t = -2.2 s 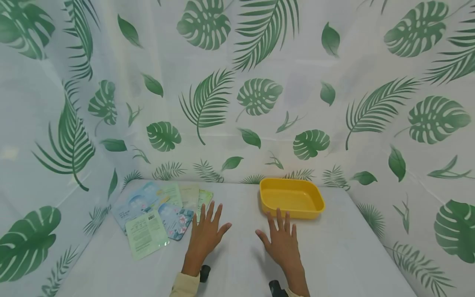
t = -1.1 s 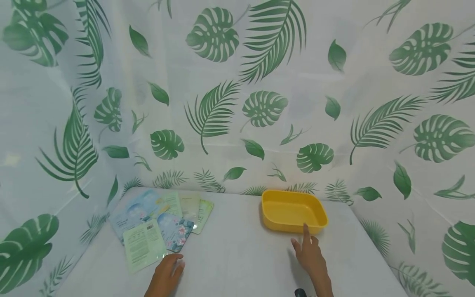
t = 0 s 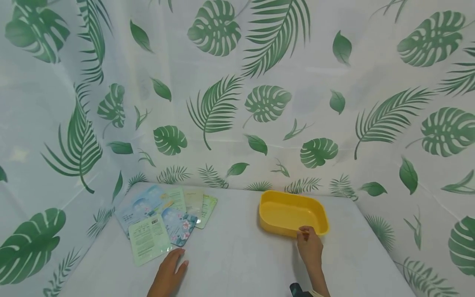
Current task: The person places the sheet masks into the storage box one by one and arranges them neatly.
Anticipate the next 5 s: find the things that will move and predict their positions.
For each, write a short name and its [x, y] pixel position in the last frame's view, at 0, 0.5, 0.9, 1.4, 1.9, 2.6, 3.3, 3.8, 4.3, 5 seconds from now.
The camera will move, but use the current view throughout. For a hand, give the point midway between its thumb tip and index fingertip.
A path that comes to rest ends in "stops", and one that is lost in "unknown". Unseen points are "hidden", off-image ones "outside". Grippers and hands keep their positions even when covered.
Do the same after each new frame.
yellow plastic storage box: [293, 215] [282, 220] [264, 225] [253, 230] [252, 231] [251, 227] stops
left hand: [196, 256] [196, 256] [196, 257] [197, 257] [197, 258] [197, 257] [193, 254] [157, 261] [147, 260] [148, 258]
right hand: [308, 230] [298, 234] [279, 240] [269, 246] [287, 240] [282, 238] stops

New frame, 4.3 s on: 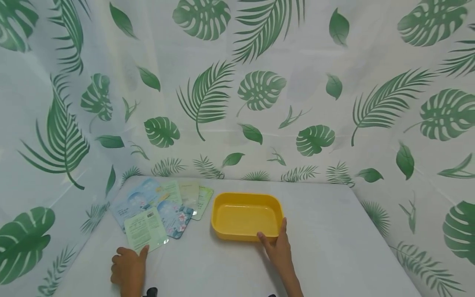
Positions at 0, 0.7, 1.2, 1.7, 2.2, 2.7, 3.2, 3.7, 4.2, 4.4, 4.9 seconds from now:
pale green sheet mask packet: [146, 230] [146, 230] [148, 229] [150, 228] [154, 228] [153, 230] [154, 230] [170, 226] [181, 225] [188, 225] [202, 229]
left hand: [144, 253] [145, 251] [149, 247] [148, 249] [151, 250] [146, 246] [137, 239] [153, 231] [165, 225] [172, 224] [185, 222]

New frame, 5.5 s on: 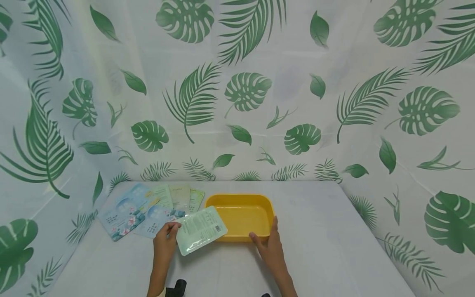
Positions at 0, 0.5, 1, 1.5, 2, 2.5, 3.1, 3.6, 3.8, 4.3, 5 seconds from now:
pale green sheet mask packet: [200, 230] [201, 225] [204, 222] [208, 217] [219, 217] [229, 217] [241, 221] [244, 222] stops
left hand: [187, 223] [194, 222] [200, 222] [206, 218] [220, 216] [227, 216] [236, 222] stops

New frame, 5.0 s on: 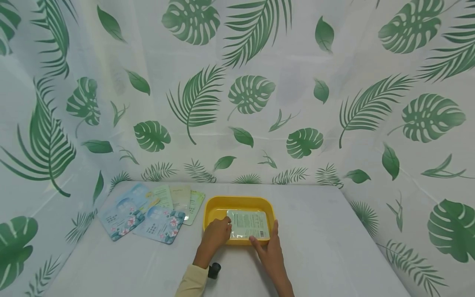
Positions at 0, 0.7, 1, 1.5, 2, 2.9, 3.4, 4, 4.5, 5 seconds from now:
left hand: [239, 223] [239, 223] [240, 223] [233, 223] [218, 231] [216, 235] [214, 234] [204, 238] [179, 239] [176, 245]

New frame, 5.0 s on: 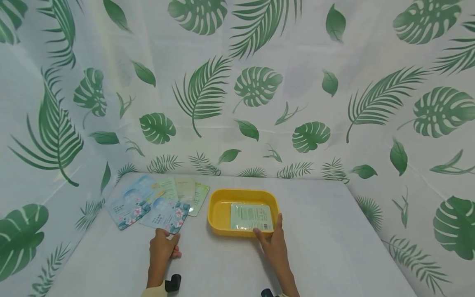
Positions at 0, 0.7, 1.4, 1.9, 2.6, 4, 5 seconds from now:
blue floral sheet mask packet: [165, 214] [165, 213] [166, 214] [175, 218] [172, 215] [201, 214] [218, 214]
left hand: [181, 235] [177, 232] [178, 235] [179, 239] [170, 231] [187, 211] [214, 208]

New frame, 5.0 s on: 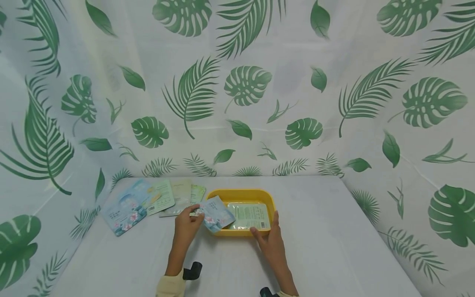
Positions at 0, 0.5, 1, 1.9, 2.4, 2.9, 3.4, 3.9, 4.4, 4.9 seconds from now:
blue floral sheet mask packet: [214, 214] [217, 214] [226, 214] [236, 216] [239, 217] [238, 217] [242, 217] [245, 216] stops
left hand: [210, 209] [210, 206] [218, 207] [228, 224] [230, 218] [231, 219] [233, 221] [235, 222] [239, 219] [239, 219]

